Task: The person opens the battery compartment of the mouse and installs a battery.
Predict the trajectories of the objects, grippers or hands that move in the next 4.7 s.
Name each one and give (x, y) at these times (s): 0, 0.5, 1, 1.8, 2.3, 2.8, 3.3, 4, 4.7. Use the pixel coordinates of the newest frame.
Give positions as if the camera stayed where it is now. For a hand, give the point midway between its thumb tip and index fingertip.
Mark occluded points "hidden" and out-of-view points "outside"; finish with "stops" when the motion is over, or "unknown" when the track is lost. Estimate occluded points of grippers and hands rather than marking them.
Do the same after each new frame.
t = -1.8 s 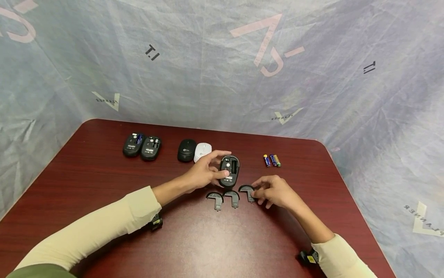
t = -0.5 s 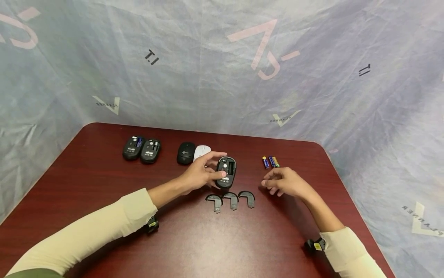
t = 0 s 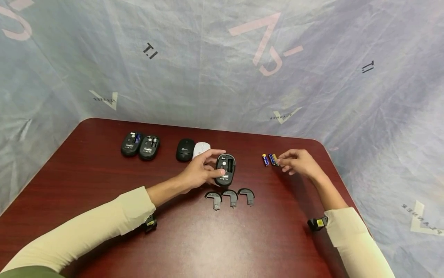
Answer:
yellow battery: (275, 158) (276, 159) (278, 159) (281, 158) (282, 157) (275, 152) (256, 159) (240, 158) (234, 162)
right hand: (279, 160) (278, 158) (282, 157) (282, 160) (284, 158) (276, 153) (258, 159) (242, 156) (235, 164)

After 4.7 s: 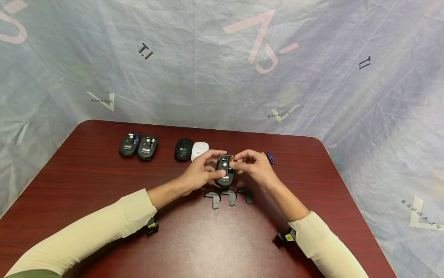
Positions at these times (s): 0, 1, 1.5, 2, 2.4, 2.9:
black wireless mouse: (225, 171) (223, 173) (223, 173) (221, 174) (218, 175) (213, 175)
yellow battery: (231, 161) (229, 168) (228, 169) (227, 170) (223, 171) (218, 171)
left hand: (226, 163) (226, 160) (227, 160) (225, 161) (222, 161) (217, 162)
right hand: (233, 163) (232, 161) (232, 162) (229, 162) (226, 163) (220, 163)

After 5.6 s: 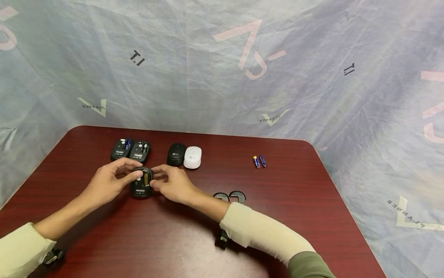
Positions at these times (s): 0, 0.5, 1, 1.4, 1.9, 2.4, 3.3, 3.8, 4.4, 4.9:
black wireless mouse: (142, 183) (123, 187) (114, 181) stops
yellow battery: (146, 180) (129, 182) (120, 176) stops
white wireless mouse: (193, 158) (193, 158) (193, 158) (193, 158) (193, 158) (193, 158) (193, 158) (192, 158) (195, 159) (206, 162)
left hand: (141, 169) (125, 169) (113, 164) (109, 160) (123, 155) (157, 159) (187, 160) (190, 161) (193, 163) (205, 166)
right hand: (149, 177) (132, 190) (121, 185) (126, 184) (146, 180) (176, 174) (201, 160) (197, 160) (199, 161) (211, 163)

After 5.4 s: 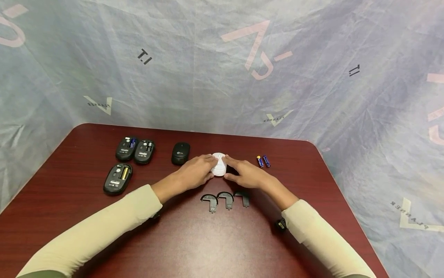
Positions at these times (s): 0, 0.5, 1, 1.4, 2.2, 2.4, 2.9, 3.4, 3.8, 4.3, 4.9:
white battery cover: hidden hidden hidden hidden (221, 153) (219, 153) (217, 156) (218, 156) (217, 153) (219, 150) (227, 143)
left hand: (215, 168) (216, 166) (216, 165) (216, 160) (215, 152) (213, 154) (213, 154) (216, 153) (216, 151) (218, 153) (219, 156)
right hand: (224, 166) (223, 165) (223, 165) (224, 162) (224, 157) (223, 158) (220, 160) (220, 160) (219, 157) (222, 153) (229, 147)

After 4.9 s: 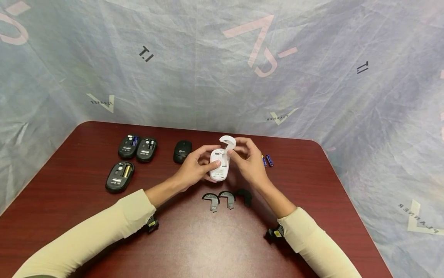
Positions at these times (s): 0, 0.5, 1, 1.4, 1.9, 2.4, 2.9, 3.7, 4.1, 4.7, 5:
white battery cover: (229, 142) (239, 151) (249, 170) (260, 182) (260, 190) stops
right hand: (231, 146) (241, 154) (252, 170) (263, 183) (264, 190) (269, 181) (277, 169) (270, 159) (269, 159) (272, 157) (270, 152)

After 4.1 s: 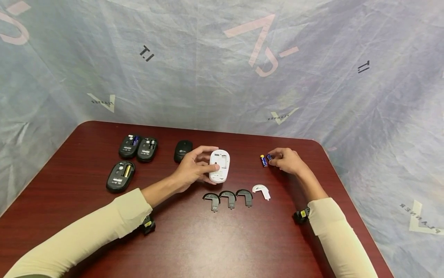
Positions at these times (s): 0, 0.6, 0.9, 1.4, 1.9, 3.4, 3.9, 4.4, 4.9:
white wireless mouse: (219, 166) (219, 166) (219, 166) (220, 166) (220, 166) (219, 167) (218, 167) (217, 169) (206, 172)
blue battery: (269, 159) (272, 159) (270, 155) (248, 154) (234, 150) (224, 164) (223, 164) (222, 166) (212, 168)
left hand: (219, 159) (219, 159) (219, 159) (219, 159) (220, 159) (219, 160) (219, 159) (217, 161) (205, 163)
right hand: (270, 159) (273, 157) (271, 152) (251, 151) (236, 148) (223, 155) (221, 153) (219, 156) (214, 163)

